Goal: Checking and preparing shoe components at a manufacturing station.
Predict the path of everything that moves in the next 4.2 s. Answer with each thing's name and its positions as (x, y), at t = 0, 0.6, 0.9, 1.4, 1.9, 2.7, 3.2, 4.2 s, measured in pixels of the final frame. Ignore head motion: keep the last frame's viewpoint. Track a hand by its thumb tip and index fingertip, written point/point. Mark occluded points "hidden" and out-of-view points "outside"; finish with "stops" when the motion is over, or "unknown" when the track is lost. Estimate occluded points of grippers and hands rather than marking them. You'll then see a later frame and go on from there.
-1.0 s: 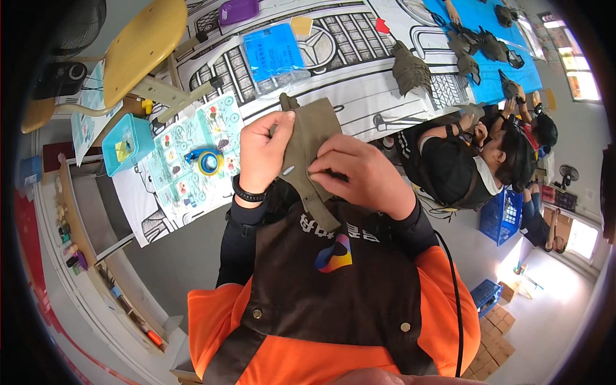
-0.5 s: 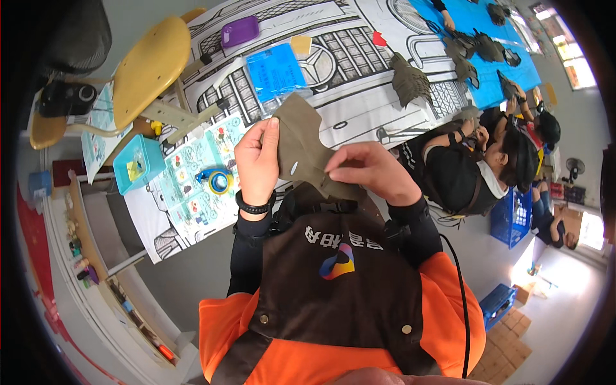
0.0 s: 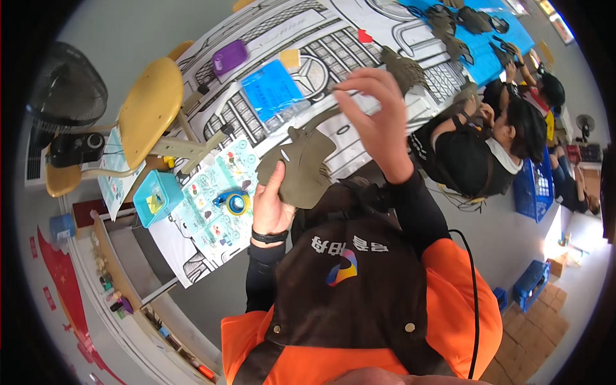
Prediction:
olive-green shoe upper piece: (300, 166) (285, 154) (273, 146) (275, 150) (273, 151) (267, 142) (265, 143) (266, 147)
left hand: (281, 169)/(288, 154) (267, 159)/(277, 145) (259, 155)/(270, 140) (259, 159)/(267, 145) (261, 161)/(267, 144) (251, 152)/(262, 138) stops
right hand: (337, 108)/(338, 101) (298, 164)/(300, 155) (293, 186)/(292, 179) (296, 190)/(296, 182) (294, 168)/(294, 160) (294, 187)/(290, 178) (289, 187)/(286, 179) (289, 191)/(284, 182)

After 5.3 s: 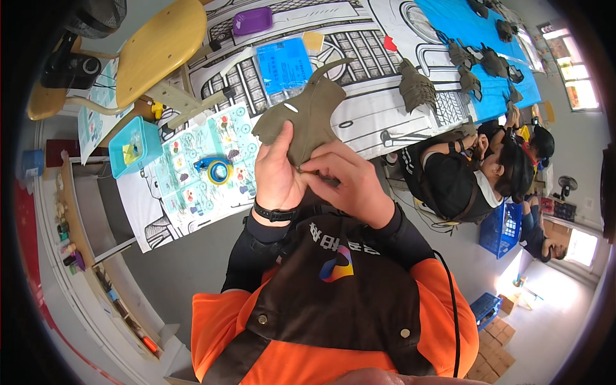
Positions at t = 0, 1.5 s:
olive-green shoe upper piece: (305, 117) (334, 119)
left hand: (286, 124)/(301, 113) (347, 151)/(348, 145)
right hand: (314, 176)/(315, 164) (394, 171)/(400, 165)

